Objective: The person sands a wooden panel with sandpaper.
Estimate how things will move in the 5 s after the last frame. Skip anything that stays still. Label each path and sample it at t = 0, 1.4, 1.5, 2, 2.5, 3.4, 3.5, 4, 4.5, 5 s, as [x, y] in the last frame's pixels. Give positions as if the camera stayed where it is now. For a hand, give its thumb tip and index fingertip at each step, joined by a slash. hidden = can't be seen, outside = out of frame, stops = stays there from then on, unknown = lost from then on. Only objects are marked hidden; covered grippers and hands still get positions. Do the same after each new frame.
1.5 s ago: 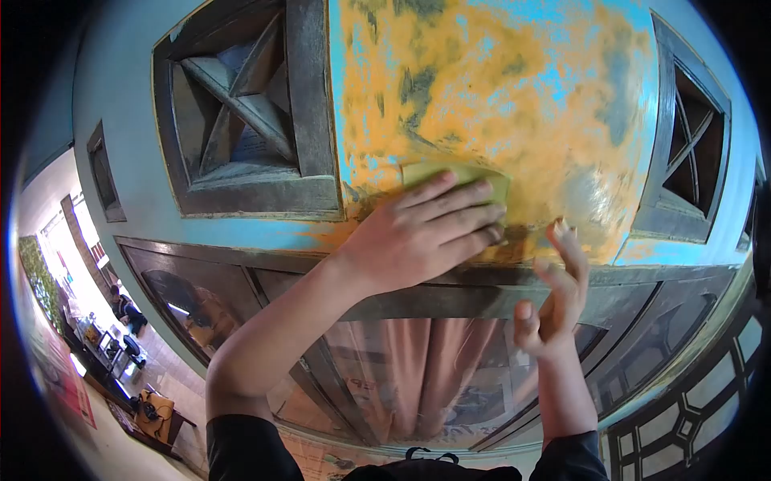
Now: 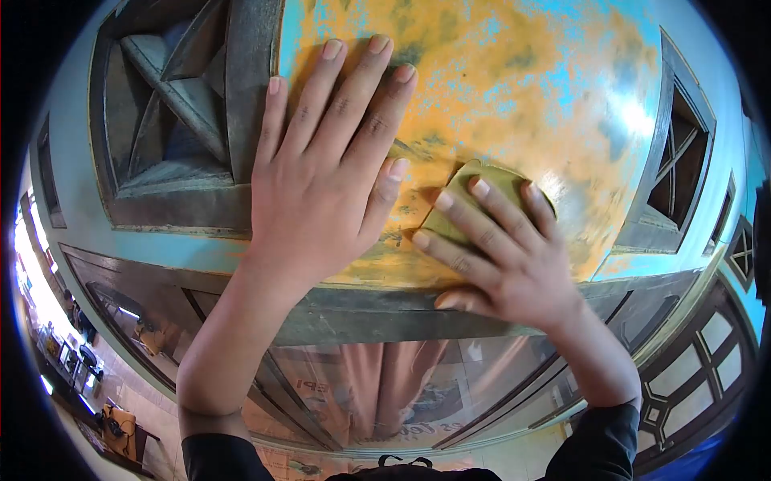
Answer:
yellow-green sandpaper: [487, 214] [556, 193] [514, 231] [584, 208] [597, 207] [574, 151] [624, 113] [525, 192] [572, 147] [504, 193]
right hand: [438, 294]/[425, 222] [508, 276]/[512, 194] [466, 317]/[466, 245] [532, 280]/[541, 208] [551, 282]/[557, 207] [537, 246]/[523, 162] [574, 177]/[574, 96] [464, 293]/[453, 202] [506, 241]/[529, 130] [464, 286]/[472, 181]

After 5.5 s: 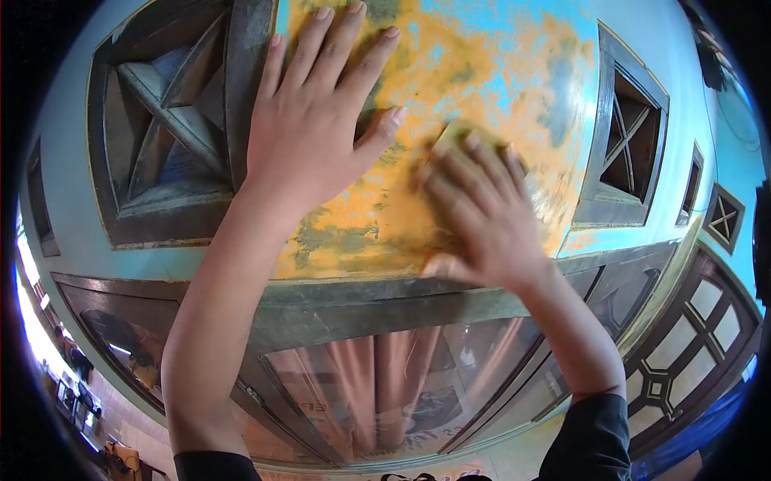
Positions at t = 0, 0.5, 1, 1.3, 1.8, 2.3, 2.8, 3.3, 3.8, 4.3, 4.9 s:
yellow-green sandpaper: [475, 168] [511, 131] [457, 196] [492, 147] [460, 195] [518, 162] [461, 266] [474, 259] [512, 260] [483, 279] [501, 273]
left hand: [390, 104]/[397, 32] [388, 110]/[385, 29] [382, 101]/[397, 32] [379, 101]/[391, 33] [381, 152]/[384, 76] [363, 215]/[369, 140] [360, 253]/[352, 188] [360, 250]/[350, 188] [356, 253]/[344, 193] [370, 313]/[342, 265] [372, 306]/[333, 263]
right hand: [418, 265]/[426, 171] [462, 197]/[480, 108] [421, 280]/[404, 204] [445, 218]/[446, 133] [438, 265]/[417, 201] [473, 205]/[474, 143] [422, 306]/[430, 250] [415, 300]/[439, 248] [447, 289]/[479, 244] [440, 312]/[460, 267] [463, 304]/[484, 262]

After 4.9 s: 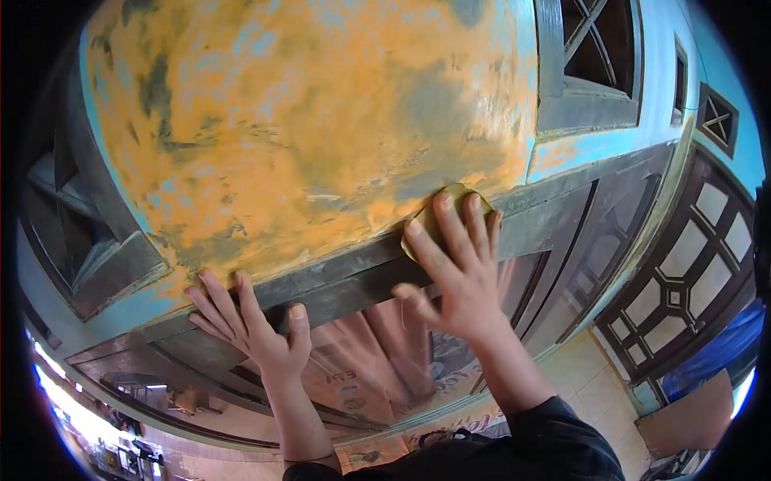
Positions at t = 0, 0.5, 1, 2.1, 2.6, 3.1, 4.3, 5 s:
yellow-green sandpaper: [447, 222] [488, 196] [399, 245] [418, 220] [417, 191] [403, 173] [295, 250] [259, 270]
left hand: [295, 302]/[236, 268] [296, 303]/[235, 273] [298, 315]/[244, 276] [291, 327]/[257, 287] [288, 324]/[249, 286] [289, 322]/[250, 285] [230, 328]/[202, 289] [222, 334]/[193, 299]
right hand: [405, 274]/[416, 215] [432, 253]/[461, 186] [364, 304]/[373, 232] [368, 279]/[387, 205] [368, 256]/[381, 174] [348, 251]/[357, 168] [282, 323]/[253, 263] [258, 334]/[229, 288]

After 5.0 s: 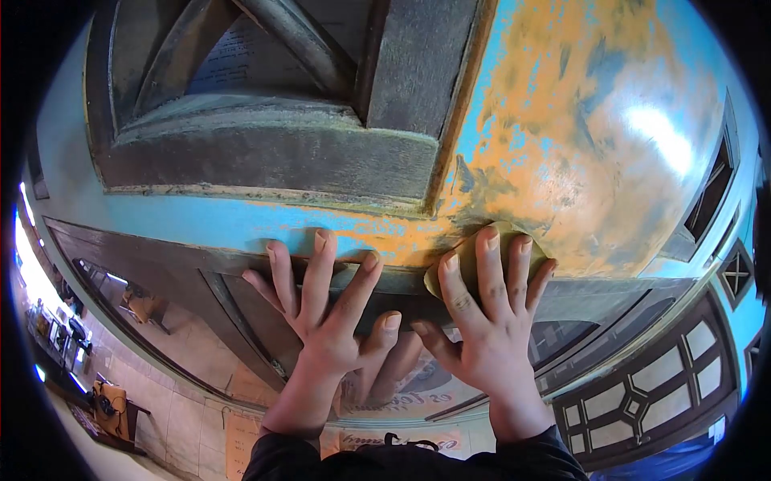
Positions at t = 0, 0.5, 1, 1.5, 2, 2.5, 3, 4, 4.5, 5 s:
yellow-green sandpaper: [484, 262] [484, 275] [469, 251] [469, 267] [578, 209] [561, 231] [592, 243] [677, 140] [691, 115] [690, 126]
left hand: [391, 313]/[359, 253] [389, 317]/[357, 252] [388, 315]/[359, 255] [384, 318]/[367, 261] [379, 318]/[346, 256] [409, 304]/[359, 248] [510, 308]/[485, 213] unknown
right hand: [422, 322]/[434, 264] [425, 324]/[439, 270] [403, 315]/[414, 251] [413, 320]/[422, 264] [497, 264]/[545, 193] [488, 282]/[520, 214] [544, 291]/[562, 231] [642, 192]/[656, 122] [652, 161]/[664, 93] [651, 170]/[666, 102]

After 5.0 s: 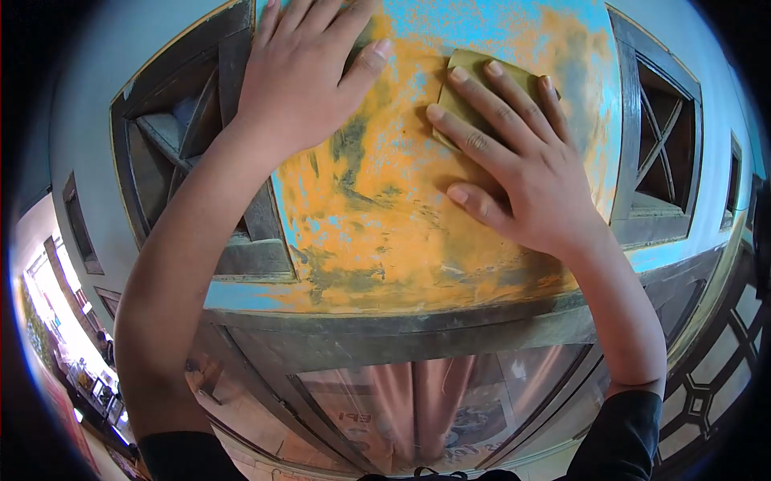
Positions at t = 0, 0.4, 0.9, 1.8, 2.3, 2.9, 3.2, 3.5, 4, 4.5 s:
yellow-green sandpaper: [492, 106] [502, 57] [493, 93] [520, 288] [521, 294] [591, 279] [595, 287] [615, 275] [596, 296] [596, 293]
left hand: [379, 45]/outside [376, 41]/outside [367, 147]/[366, 76] [381, 315]/[358, 273] [379, 337]/[366, 302] [381, 342]/[363, 300] [396, 341]/[373, 298] [446, 332]/[420, 292] [510, 333]/[493, 302] [506, 337]/[490, 305]
right hand: [455, 186]/[435, 113] [457, 129]/[441, 53] [453, 165]/[438, 94] [470, 320]/[492, 275] [470, 329]/[496, 283] [528, 315]/[560, 275] [554, 318]/[584, 276] [572, 304]/[602, 265] [565, 323]/[588, 290] [600, 308]/[593, 287]

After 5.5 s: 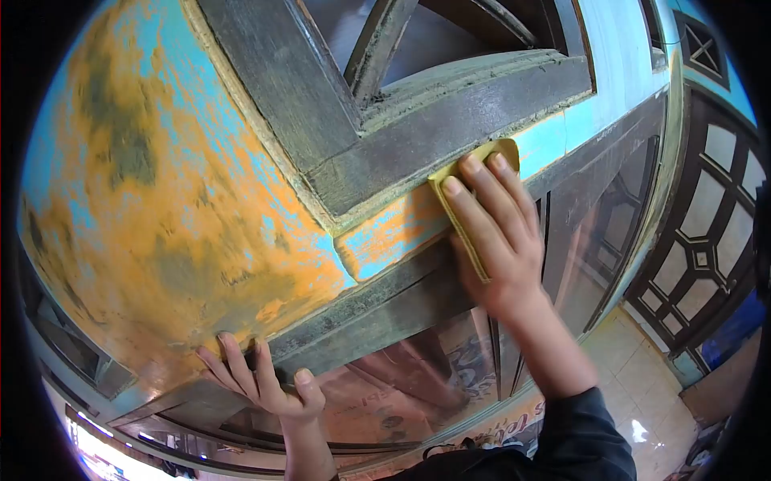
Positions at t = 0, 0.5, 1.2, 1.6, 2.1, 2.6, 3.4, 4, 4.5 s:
yellow-green sandpaper: [477, 192] [442, 208] [499, 165] [512, 173] [494, 191] [484, 194] [449, 214] [448, 231] [403, 261]
left hand: [297, 371]/[253, 335] [323, 359]/[270, 314] [322, 354]/[279, 312] unknown
right hand: [459, 229]/[446, 184] [418, 292]/[403, 218] [462, 232]/[457, 173] [475, 223]/[479, 171] [474, 238]/[468, 195] [454, 244]/[451, 198] [422, 271]/[421, 211] [421, 277]/[416, 229] [397, 309]/[378, 271]

